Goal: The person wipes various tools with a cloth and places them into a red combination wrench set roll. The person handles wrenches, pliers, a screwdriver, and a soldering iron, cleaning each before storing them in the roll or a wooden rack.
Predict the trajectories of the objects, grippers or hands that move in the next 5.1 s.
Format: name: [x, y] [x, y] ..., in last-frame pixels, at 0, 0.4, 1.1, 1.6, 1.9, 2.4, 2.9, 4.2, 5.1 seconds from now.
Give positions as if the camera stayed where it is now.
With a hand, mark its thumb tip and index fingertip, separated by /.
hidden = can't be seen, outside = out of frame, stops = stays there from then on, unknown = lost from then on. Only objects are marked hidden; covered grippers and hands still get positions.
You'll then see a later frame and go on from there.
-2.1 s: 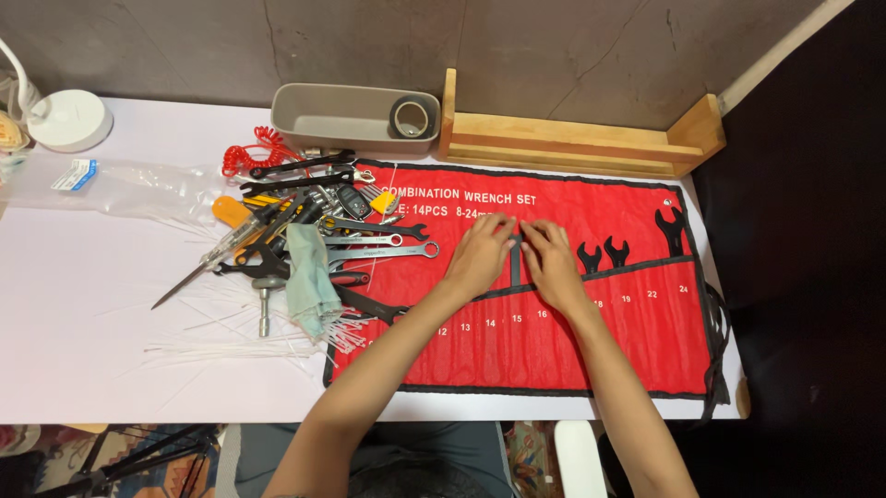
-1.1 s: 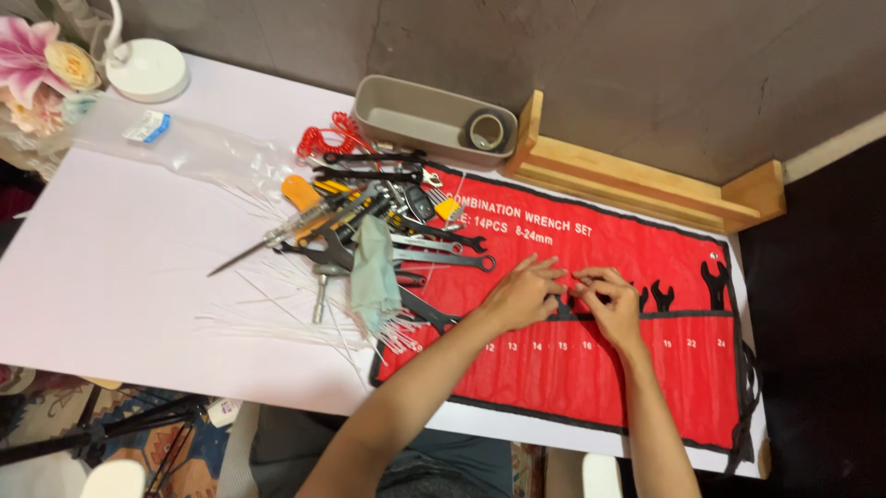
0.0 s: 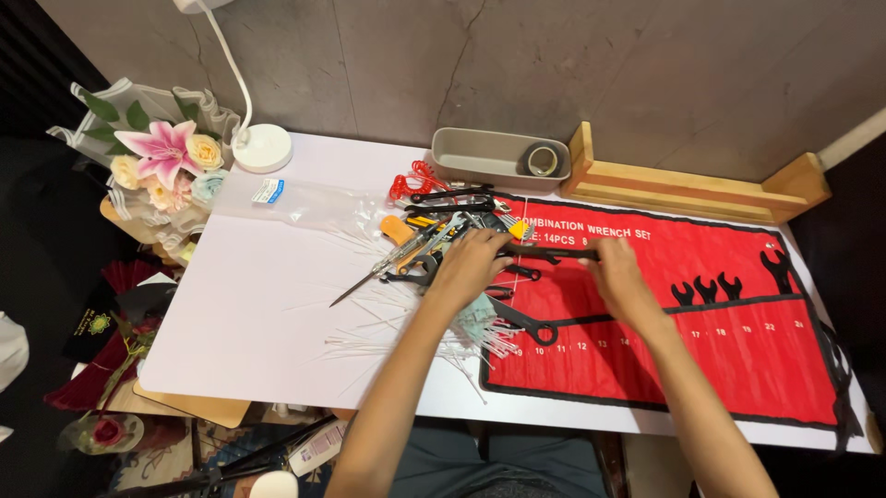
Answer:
black combination wrench: [545, 252] [538, 232] [468, 208] [497, 231] [504, 228] [499, 238] [513, 234] [492, 213] [512, 212]
light green cloth: [478, 318] [478, 318] [519, 226] [532, 218] [558, 209] [544, 232] [549, 242] [551, 291] [553, 191]
left hand: [509, 262]/[507, 238] [487, 228]/[488, 233] [423, 222]/[428, 229] [471, 233]/[472, 244] [462, 235]/[467, 244] [462, 245]/[466, 252] [471, 254]/[476, 262] [476, 168]/[473, 172] [493, 224]/[488, 222]
right hand: [583, 262]/[590, 251] [568, 247]/[593, 226] [525, 243]/[528, 210] [547, 239]/[541, 207] [571, 229]/[568, 198] [540, 229]/[553, 198] [576, 203]/[556, 201] [534, 248]/[537, 262] [557, 207]/[561, 183]

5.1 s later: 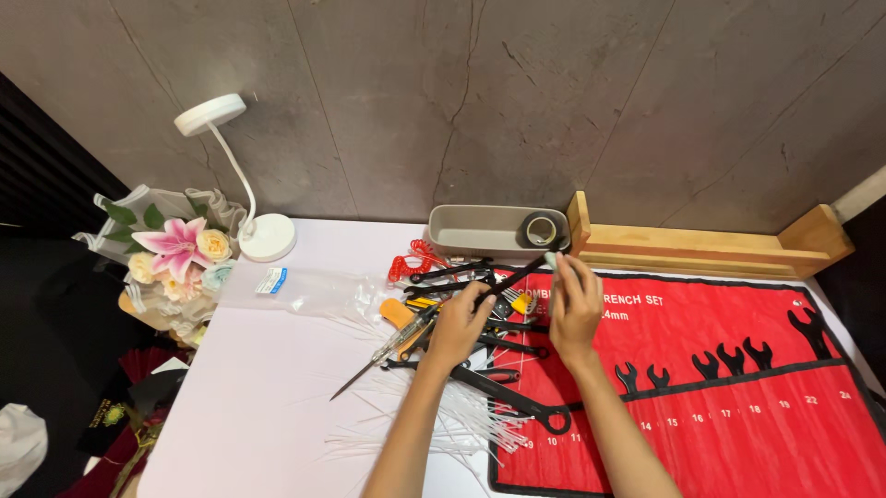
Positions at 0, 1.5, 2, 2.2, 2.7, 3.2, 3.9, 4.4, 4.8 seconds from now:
black combination wrench: [515, 278] [529, 284] [526, 272] [531, 279] [518, 279] [515, 287] [502, 260] [523, 269] [591, 297]
light green cloth: [551, 263] [569, 287] [503, 288] [547, 271] [518, 283] [530, 278] [498, 341] [496, 332] [496, 332]
left hand: [491, 300]/[486, 296] [484, 313]/[493, 288] [487, 302]/[485, 290] [496, 304]/[494, 308] [478, 297]/[484, 312] [487, 303]/[485, 309] [470, 290]/[476, 304] [483, 295]/[490, 307] [541, 315]/[544, 326]
right hand: [556, 281]/[556, 258] [575, 279]/[577, 252] [514, 309]/[505, 284] [550, 289]/[549, 265] [530, 300]/[519, 278] [540, 297]/[536, 271] [494, 316]/[493, 295] [554, 279]/[535, 276] [656, 265]/[649, 249]

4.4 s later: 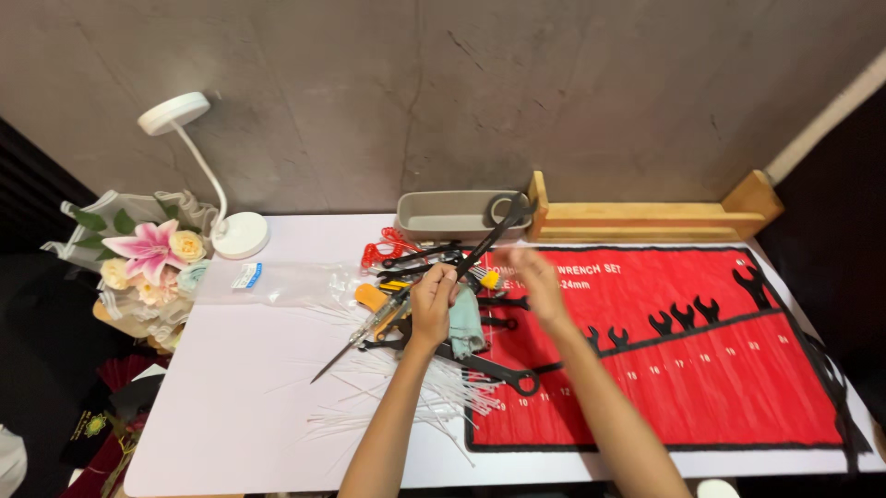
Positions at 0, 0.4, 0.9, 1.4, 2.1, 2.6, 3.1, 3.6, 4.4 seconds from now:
black combination wrench: [486, 243] [544, 261] [611, 285] [659, 284] [634, 310] [647, 325] [638, 332] stops
light green cloth: [465, 322] [465, 322] [465, 322] [465, 322] [465, 322] [465, 322] [452, 314] [500, 336] [517, 335]
hex key set in yellow holder: [489, 278] [489, 278] [489, 278] [489, 278] [489, 278] [489, 278] [501, 278] [514, 277] [474, 268]
left hand: [452, 272]/[459, 282] [505, 285]/[509, 295] [578, 309]/[582, 306] [641, 318]/[642, 309] [634, 311]/[616, 281] [633, 321]/[627, 316] [499, 267]/[488, 250] [501, 284]/[488, 278] [466, 269]/[476, 278]
right hand: [516, 253]/[499, 253] [602, 230]/[596, 217] [655, 258]/[654, 246] [684, 247]/[684, 235] [634, 296]/[624, 280] [653, 324]/[645, 321] [518, 279]/[524, 279] [526, 267]/[527, 271] [480, 261]/[478, 253]

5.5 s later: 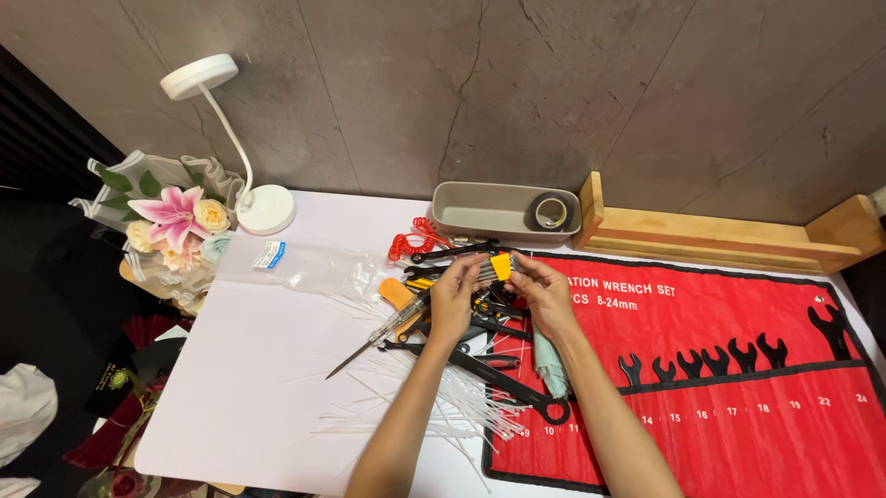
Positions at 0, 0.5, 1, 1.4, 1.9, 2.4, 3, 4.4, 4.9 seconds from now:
light green cloth: [548, 362] [548, 362] [548, 362] [548, 362] [548, 362] [548, 362] [549, 351] [519, 297] [525, 300]
hex key set in yellow holder: [500, 267] [520, 207] [515, 223] stops
small black oval gadget: [501, 283] [501, 283] [501, 283] [500, 288] [524, 279] [519, 269] [496, 266] [495, 283] [506, 277]
left hand: [476, 265]/[483, 255] [499, 209]/[495, 204] [501, 217]/[501, 207] [501, 292]/[511, 275] [520, 285]/[517, 274] [508, 279]/[511, 272] [490, 281]/[488, 266] [492, 291]/[489, 278] [495, 285]/[503, 280]
right hand: [516, 273]/[513, 252] [527, 216]/[530, 198] [533, 229]/[540, 224] [503, 300]/[519, 288] [538, 279]/[534, 259] [529, 285]/[534, 260] [535, 299]/[543, 285] [522, 303]/[523, 279] [525, 303]/[524, 280]

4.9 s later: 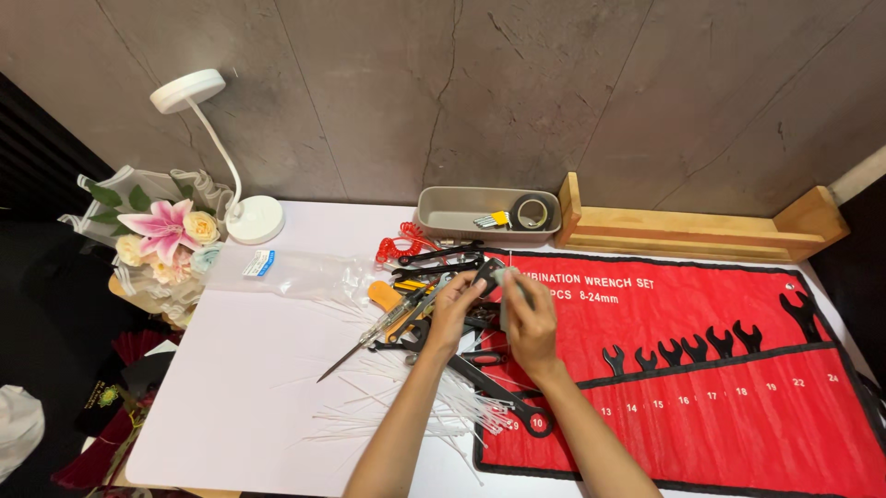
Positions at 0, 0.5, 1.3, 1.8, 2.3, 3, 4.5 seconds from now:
light green cloth: [507, 293] [519, 296] [562, 326] stops
small black oval gadget: [489, 274] [484, 273] [509, 282] [536, 240] [519, 217] [516, 232] [516, 232]
left hand: [480, 283]/[487, 278] [477, 284]/[480, 279] [496, 267]/[498, 264] [533, 228]/[530, 215] [513, 217]/[511, 206] [435, 236]/[437, 231] [476, 278]/[473, 257]
right hand: [507, 297]/[504, 274] [518, 291]/[519, 278] [515, 294]/[505, 285] [539, 252]/[546, 230] [529, 222]/[526, 208] [493, 280]/[490, 274] [513, 243]/[510, 244]

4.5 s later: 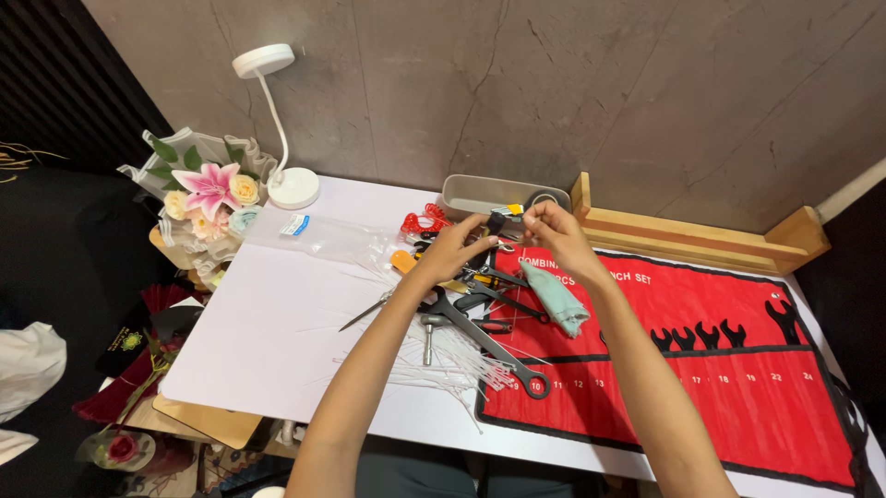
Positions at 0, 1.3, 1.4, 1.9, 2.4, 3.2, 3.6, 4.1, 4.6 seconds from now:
light green cloth: [556, 297] [556, 297] [556, 297] [546, 293] [532, 238] [518, 258] [528, 233] [524, 231] [527, 245]
black flashlight with yellow strip: [491, 225] [477, 218] [477, 219] [469, 213] [517, 256] [505, 254] [514, 250] [500, 246] [504, 254]
left hand: [495, 243]/[494, 228] [471, 207]/[470, 200] [467, 209]/[464, 201] [460, 200]/[457, 191] [512, 238]/[514, 218] [501, 238]/[508, 229] [511, 248]/[515, 233] [491, 240]/[501, 237] [492, 243]/[506, 245]
right hand: [530, 218]/[527, 220] [512, 266]/[500, 265] [515, 274]/[504, 270] [540, 288]/[550, 264] [534, 256]/[537, 231] [522, 275]/[523, 247] [529, 255]/[533, 227] [526, 260]/[522, 233] [526, 267]/[518, 244]

